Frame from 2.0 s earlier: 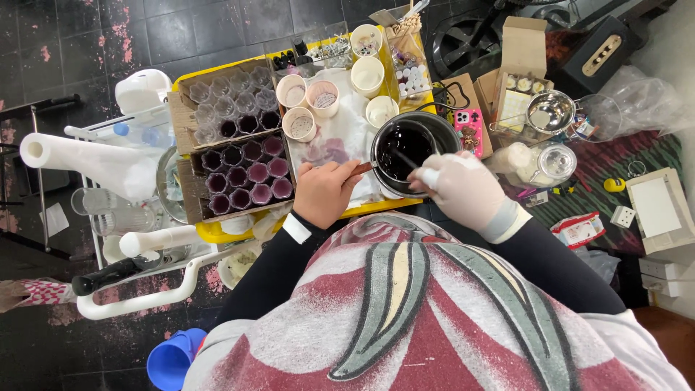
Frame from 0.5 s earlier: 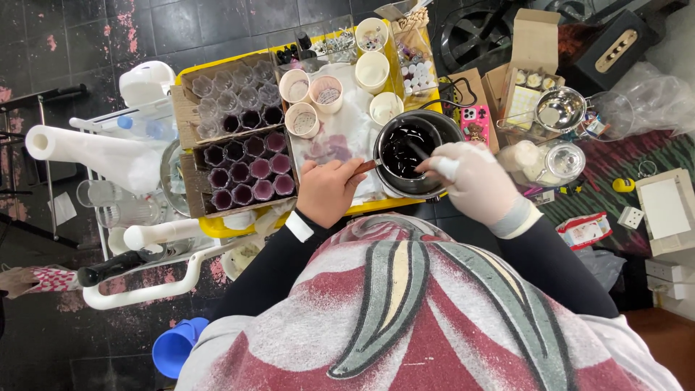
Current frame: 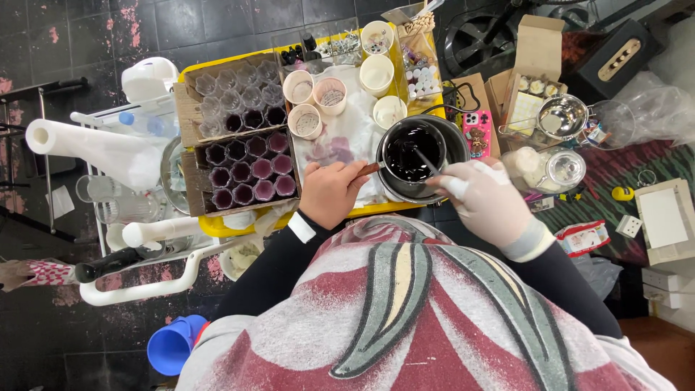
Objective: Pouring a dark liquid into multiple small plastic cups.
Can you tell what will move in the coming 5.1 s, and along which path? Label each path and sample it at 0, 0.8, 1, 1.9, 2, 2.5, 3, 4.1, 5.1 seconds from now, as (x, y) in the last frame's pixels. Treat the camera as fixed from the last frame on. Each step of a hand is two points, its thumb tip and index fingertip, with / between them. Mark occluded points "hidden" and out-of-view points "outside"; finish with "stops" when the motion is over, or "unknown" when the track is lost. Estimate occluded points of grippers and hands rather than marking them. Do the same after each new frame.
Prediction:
long metal spoon: (428, 163) (445, 158) (446, 146) (465, 134) (465, 136) (453, 134) (458, 159) (447, 146) (434, 156)
left hand: (366, 178)/(364, 165) (367, 174)/(362, 171) (370, 174)/(354, 178) (385, 174)/(371, 186) (386, 178)/(373, 190) (374, 185)/(359, 197) (379, 182)/(366, 193) (366, 183)/(358, 190) (361, 168)/(358, 178)
right hand: (446, 194)/(432, 183) (481, 172)/(474, 166) (491, 158)/(482, 156) (520, 152)/(506, 145) (519, 153)/(507, 146) (504, 163)/(498, 151) (491, 147)/(480, 164) (484, 163)/(478, 162) (445, 175)/(447, 171)

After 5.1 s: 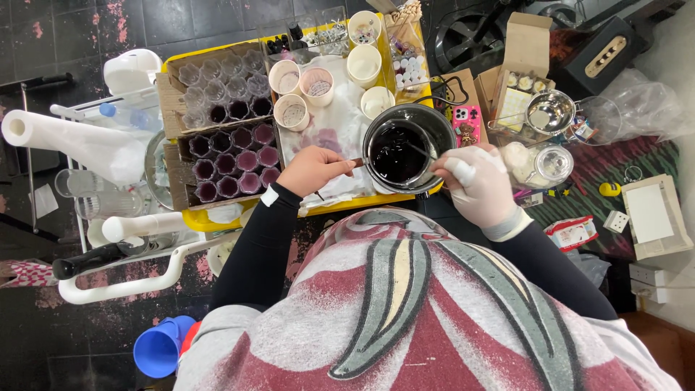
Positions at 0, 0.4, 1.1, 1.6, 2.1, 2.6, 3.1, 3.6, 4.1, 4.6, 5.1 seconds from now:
small steel saucepan with brown handle: (400, 152) (399, 154) (396, 153) (397, 151) (404, 150) (408, 142) (385, 130) (342, 137) (341, 155) (337, 155) (330, 162)
long metal spoon: (424, 153) (406, 166) (415, 180) (414, 179) (443, 145) (450, 127) (432, 128) (363, 168) (351, 173) (346, 175) (336, 173)
left hand: (352, 165)/(349, 175) (351, 168)/(348, 176) (350, 165)/(346, 175) (350, 166)/(346, 174) (357, 167)/(349, 179) (364, 162)/(352, 177) (334, 162)/(328, 177) (302, 173)/(300, 188) (312, 186)/(304, 201) (328, 200)/(333, 208) (300, 189)/(306, 199)
right hand: (435, 171)/(437, 168) (422, 193)/(419, 186) (431, 196)/(436, 192) (426, 195)/(428, 189) (481, 145)/(477, 153) (509, 137)/(492, 141) (488, 145)/(474, 144) (380, 183)/(380, 181) (360, 188)/(361, 186) (353, 192)/(353, 188) (339, 194)/(341, 189)

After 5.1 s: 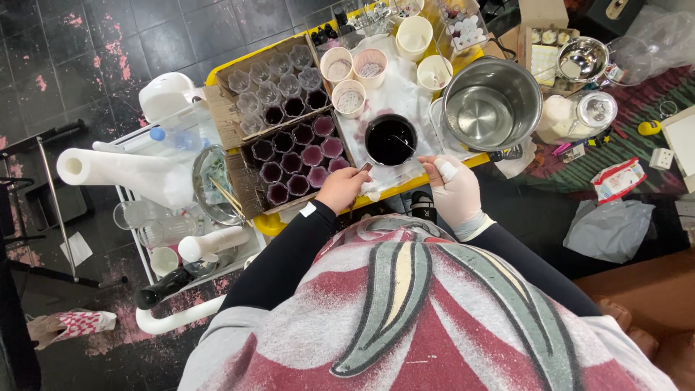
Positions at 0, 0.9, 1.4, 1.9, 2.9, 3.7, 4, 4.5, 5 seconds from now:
small steel saucepan with brown handle: (390, 140) (398, 134) (402, 129) (404, 128) (403, 125) (404, 123) (404, 124) (389, 131) (333, 151)
long metal spoon: (409, 147) (410, 147) (430, 144) (430, 144) (430, 144) (430, 144) (430, 144) (430, 144) (345, 159)
left hand: (365, 172)/(370, 182) (371, 175)/(372, 186) (377, 170)/(378, 184) (376, 167)/(376, 181) (375, 164)/(375, 179) (380, 165)/(382, 179) (382, 167)/(385, 181) (370, 178)/(373, 192) (316, 196)/(320, 211)
right hand: (423, 164)/(422, 160) (425, 168)/(421, 153) (457, 189)/(460, 157) (515, 139)/(493, 153) (506, 143)/(484, 157) (491, 155)/(491, 160) (480, 179)/(490, 180) (443, 173)/(440, 123) (359, 173)/(353, 167)

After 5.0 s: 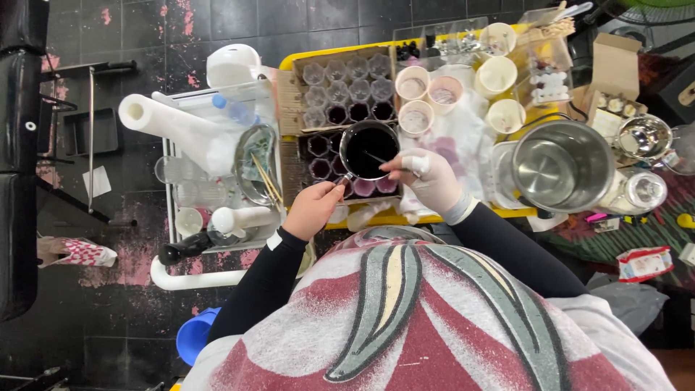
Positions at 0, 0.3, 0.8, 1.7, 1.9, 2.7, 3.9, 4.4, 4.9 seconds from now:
small steel saucepan with brown handle: (369, 150) (318, 134) (239, 108) (211, 100) stops
long metal spoon: (380, 160) (328, 132) (245, 103) (232, 100) (234, 99) (236, 98) stops
left hand: (341, 188)/(340, 203) (294, 175)/(296, 189) (225, 151)/(234, 161) (201, 141)/(208, 147) (201, 140)/(207, 144) (200, 141)/(203, 143) stops
right hand: (390, 177)/(386, 170) (339, 140)/(336, 138) (263, 105)/(259, 104) (249, 105)/(246, 104) (249, 106)/(246, 106) (252, 107)/(247, 107) (254, 107)/(251, 107) stops

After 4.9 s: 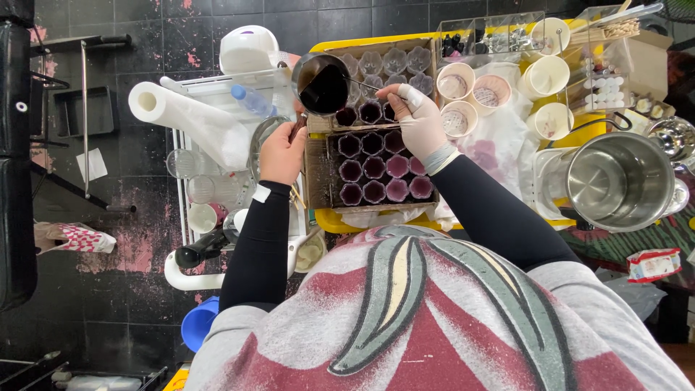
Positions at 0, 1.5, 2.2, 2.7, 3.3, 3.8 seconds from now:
small steel saucepan with brown handle: (321, 83) (343, 76) (345, 73) (343, 64) (345, 54) (347, 54)
long metal spoon: (364, 84) (385, 75) (386, 75) (387, 62) stops
left hand: (304, 129)/(302, 129) (322, 121)/(319, 119) (324, 119)/(321, 118) (323, 108)/(320, 111) (325, 100)/(322, 100) (326, 100)/(323, 99)
right hand: (388, 97)/(380, 95) (411, 88)/(402, 87) (412, 87)/(403, 86) (416, 76)/(406, 74) (409, 68)/(400, 66) (409, 69)/(400, 68)

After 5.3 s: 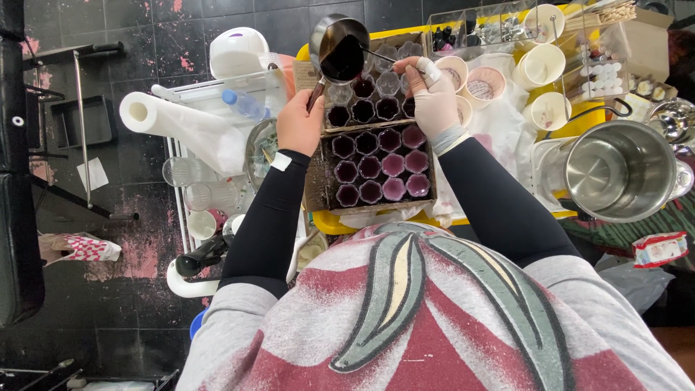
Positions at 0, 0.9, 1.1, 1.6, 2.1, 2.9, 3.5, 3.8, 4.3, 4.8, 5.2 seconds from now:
small steel saucepan with brown handle: (339, 48) (340, 49) (339, 49) (337, 52) (323, 62) (320, 58) stops
long metal spoon: (378, 55) (380, 58) (379, 58) (379, 58) (363, 65) (361, 64) (361, 64) (361, 63) stops
left hand: (321, 97)/(317, 95) (322, 99)/(318, 95) (321, 99)/(318, 96) (320, 100)/(318, 99) (309, 110)/(304, 106) (305, 110)/(299, 102) stops
right hand: (405, 69)/(398, 67) (408, 70)/(400, 69) (409, 69)/(400, 68) (411, 65)/(400, 64) (391, 72)/(383, 72) (389, 72)/(380, 71) (389, 73)/(381, 73) (391, 71)/(383, 71) (393, 71)/(384, 71) stops

